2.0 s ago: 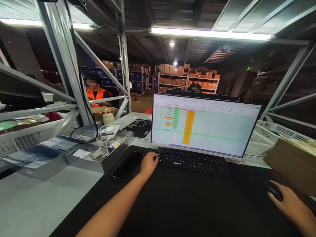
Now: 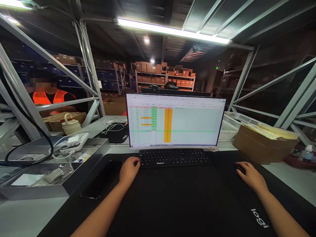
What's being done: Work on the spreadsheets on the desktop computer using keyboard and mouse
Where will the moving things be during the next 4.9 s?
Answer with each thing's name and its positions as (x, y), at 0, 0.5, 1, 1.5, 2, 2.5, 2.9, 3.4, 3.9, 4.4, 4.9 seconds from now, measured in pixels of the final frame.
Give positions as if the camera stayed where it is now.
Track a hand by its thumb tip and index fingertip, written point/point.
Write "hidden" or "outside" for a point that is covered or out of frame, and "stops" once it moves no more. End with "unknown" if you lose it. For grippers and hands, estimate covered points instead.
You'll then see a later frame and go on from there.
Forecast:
right hand: (238, 169)/(235, 164) (238, 169)/(236, 164) (238, 169)/(238, 159) (233, 165)/(233, 156) (198, 170)/(193, 163) (212, 162)/(208, 154) (238, 169)/(237, 161) stops

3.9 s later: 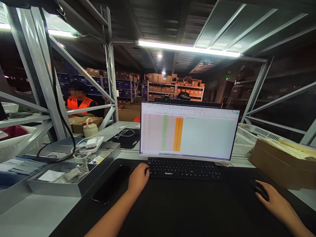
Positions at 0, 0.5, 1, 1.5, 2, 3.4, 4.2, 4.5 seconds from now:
right hand: (256, 191)/(256, 182) (256, 190)/(257, 181) (256, 190)/(258, 181) (256, 190)/(257, 182) (255, 191)/(256, 182) (258, 189)/(257, 181) (260, 189)/(260, 183) (263, 190)/(265, 184)

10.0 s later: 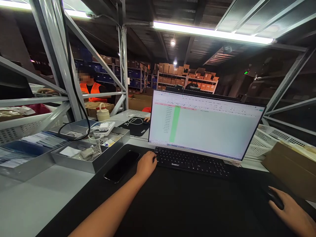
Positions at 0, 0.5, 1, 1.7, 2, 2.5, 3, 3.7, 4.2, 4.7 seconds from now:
right hand: (270, 199)/(270, 189) (268, 198)/(267, 189) (265, 195)/(263, 187) (264, 194)/(263, 185) (265, 194)/(266, 187) (266, 195)/(267, 186) (266, 195)/(264, 187) (267, 195)/(264, 187) (265, 195)/(263, 187) (266, 196)/(265, 191)

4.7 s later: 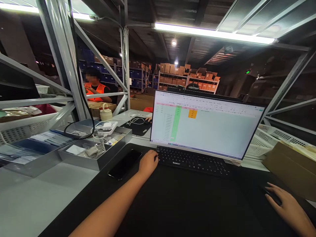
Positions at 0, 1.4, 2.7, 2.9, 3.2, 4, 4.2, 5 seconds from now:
right hand: (266, 195)/(265, 190) (265, 193)/(267, 184) (265, 193)/(266, 185) (265, 193)/(266, 185) (265, 193)/(266, 185) (266, 193)/(267, 185) (265, 193)/(267, 185) (273, 197)/(277, 192)

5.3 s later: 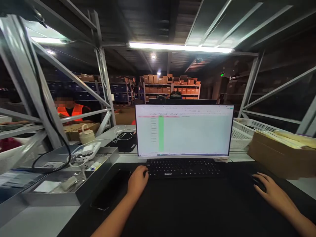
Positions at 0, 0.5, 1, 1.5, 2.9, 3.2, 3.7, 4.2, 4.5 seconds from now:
left hand: (146, 172)/(149, 171) (146, 172)/(149, 171) (146, 172)/(149, 171) (157, 174)/(158, 171) (207, 175)/(195, 161) (205, 175)/(196, 163) stops

